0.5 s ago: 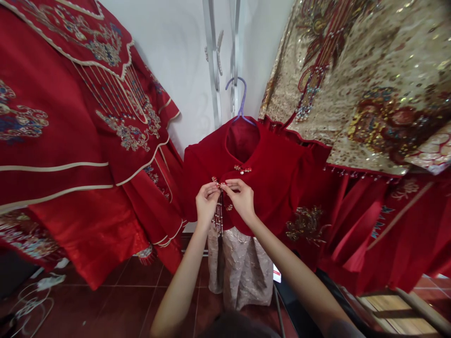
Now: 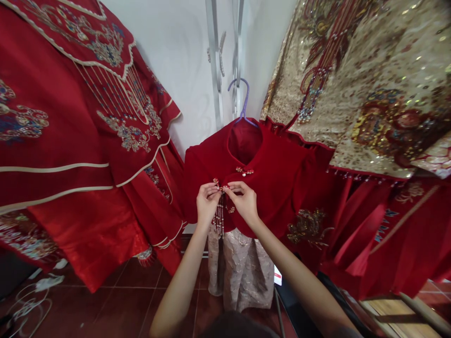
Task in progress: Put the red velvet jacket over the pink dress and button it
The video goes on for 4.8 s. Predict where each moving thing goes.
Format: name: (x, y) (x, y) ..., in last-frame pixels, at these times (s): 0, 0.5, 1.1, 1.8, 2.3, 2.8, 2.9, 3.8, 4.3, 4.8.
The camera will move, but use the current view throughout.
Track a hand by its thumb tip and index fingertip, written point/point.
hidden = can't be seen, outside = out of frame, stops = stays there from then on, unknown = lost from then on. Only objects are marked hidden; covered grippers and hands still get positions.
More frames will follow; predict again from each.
left hand: (221, 191)/(215, 186) (223, 190)/(219, 185) (217, 192)/(217, 187) (231, 215)/(229, 209) (231, 212)/(231, 207) (232, 213)/(230, 208) (232, 214)/(229, 209) (223, 215)/(223, 210) (231, 214)/(232, 210) (232, 214)/(229, 212)
right hand: (226, 187)/(229, 185) (226, 186)/(228, 184) (232, 191)/(229, 186) (236, 211)/(236, 205) (242, 206)/(242, 205) (239, 207)/(239, 206) (238, 208)/(238, 207) (244, 210)/(243, 208) (238, 216)/(237, 207) (238, 213)/(237, 212)

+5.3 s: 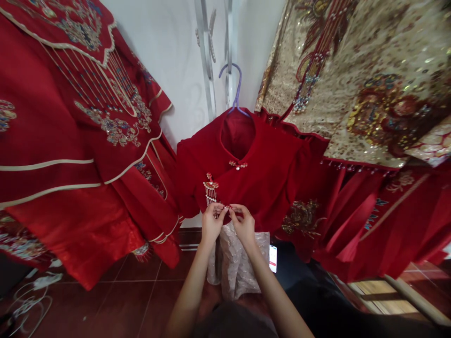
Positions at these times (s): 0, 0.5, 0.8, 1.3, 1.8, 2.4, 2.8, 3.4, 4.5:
red velvet jacket: (240, 173) (240, 172) (240, 174) (242, 173) (242, 175) (244, 178) (244, 177) (244, 177) (237, 143)
left hand: (228, 208)/(224, 207) (227, 207)/(223, 205) (213, 189)/(214, 187) (215, 183)/(213, 181) (214, 185)/(211, 184) (236, 170)/(236, 163) (240, 170)/(241, 171) (238, 169)/(234, 162) (195, 149)/(195, 145)
right hand: (233, 209)/(231, 207) (232, 209)/(231, 207) (238, 216)/(236, 214) (235, 219)/(233, 216) (236, 220)/(234, 217) (251, 229)/(249, 227) (273, 220)/(268, 219) (259, 166)/(257, 165) (267, 155)/(280, 134)

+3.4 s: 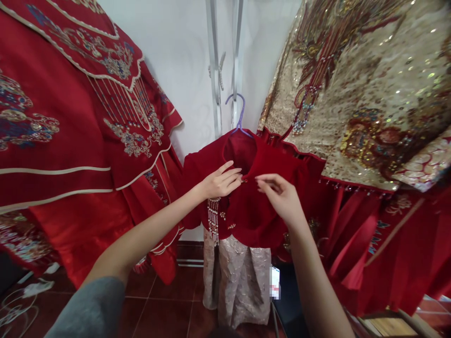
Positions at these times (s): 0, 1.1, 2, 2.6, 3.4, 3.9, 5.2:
red velvet jacket: (245, 191) (240, 159) (242, 157) (255, 156) (303, 169) (305, 196) (301, 204)
pink dress: (237, 276) (237, 276) (237, 276) (237, 276) (238, 237) (237, 239) (238, 241)
left hand: (239, 183)/(236, 177) (201, 162)/(201, 159) (184, 131)/(183, 128) (198, 126)/(201, 118) (216, 136)/(211, 151) (217, 137)/(210, 151) (195, 154)/(198, 153)
right hand: (259, 182)/(257, 180) (267, 172)/(279, 153) (308, 130)/(311, 130) (312, 121)/(309, 120) (318, 105)/(326, 105) (289, 151)/(297, 151) (291, 158)/(291, 156)

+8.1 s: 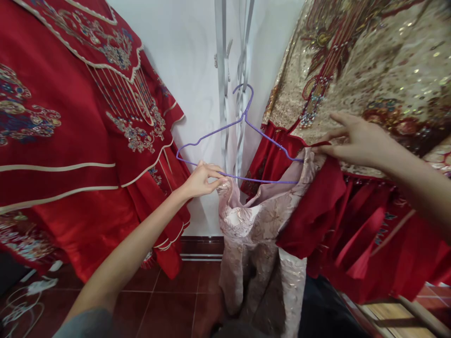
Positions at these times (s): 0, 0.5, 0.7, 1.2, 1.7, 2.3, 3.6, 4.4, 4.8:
red velvet jacket: (315, 207) (291, 202) (292, 204) (304, 196) (303, 198) (306, 200) (304, 193) stops
pink dress: (261, 239) (253, 236) (254, 236) (254, 234) (248, 230) (249, 231) (249, 232) stops
left hand: (229, 181)/(229, 185) (231, 179)/(231, 183) (230, 177)/(230, 181) (204, 166)/(203, 167) (189, 155)/(190, 157) (206, 140)/(207, 144) (182, 152)/(183, 154) (187, 153)/(188, 157) (188, 151)/(190, 155)
right hand: (314, 145)/(317, 126) (280, 153)/(286, 158) (280, 154)/(285, 159) (290, 150)/(293, 153) (290, 151)/(289, 150) (293, 149)/(298, 151) (288, 149)/(287, 148) stops

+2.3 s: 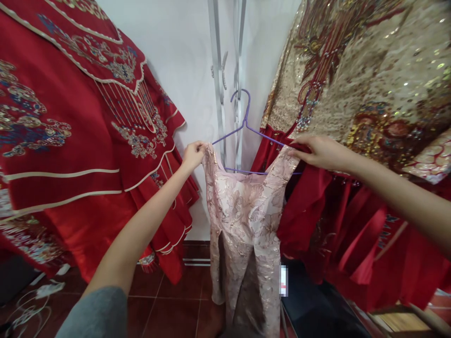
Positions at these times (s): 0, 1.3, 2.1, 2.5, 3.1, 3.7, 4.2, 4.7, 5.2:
red velvet jacket: (303, 202) (301, 195) (301, 197) (300, 198) (302, 197) (298, 173) (283, 154) (268, 151) (254, 158)
left hand: (204, 145)/(206, 149) (183, 157)/(184, 159) (187, 158)/(188, 162) (188, 156)/(190, 160) (210, 148)/(212, 145) (228, 145)/(231, 150) (243, 150)/(251, 161) (228, 161)/(223, 153) (192, 145)/(193, 141)
right hand: (288, 153)/(293, 154) (284, 152)/(283, 152) (284, 152)/(285, 150) (284, 152)/(286, 152) (284, 154)/(289, 155) (282, 117)/(284, 119) (268, 104)/(265, 111) (278, 107)/(277, 111) (297, 116)/(296, 120)

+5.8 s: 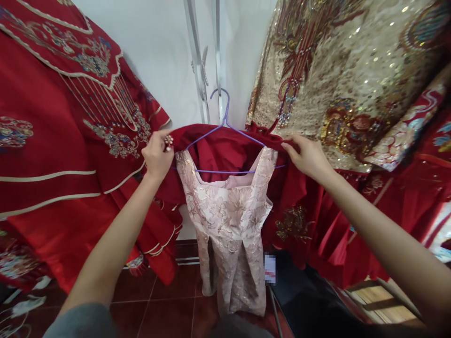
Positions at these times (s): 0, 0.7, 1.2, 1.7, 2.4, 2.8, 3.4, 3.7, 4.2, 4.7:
red velvet jacket: (229, 155) (236, 176) (235, 162) (234, 174) (233, 181) stops
left hand: (168, 147)/(170, 137) (220, 169)/(216, 162) (206, 163)/(200, 164) (206, 165)/(200, 165) (224, 177)/(220, 169) (223, 176)/(217, 169) (225, 177)/(222, 174) (227, 179)/(225, 173) (227, 176)/(228, 172) (228, 176)/(230, 173)
right hand: (282, 146)/(281, 146) (230, 167)/(236, 170) (278, 178)/(279, 176) (234, 185)/(233, 187) (239, 183)/(242, 173) (232, 177)/(236, 172) (230, 176)/(235, 175) (229, 176)/(235, 173) (229, 173)/(239, 167) (230, 175)/(238, 165)

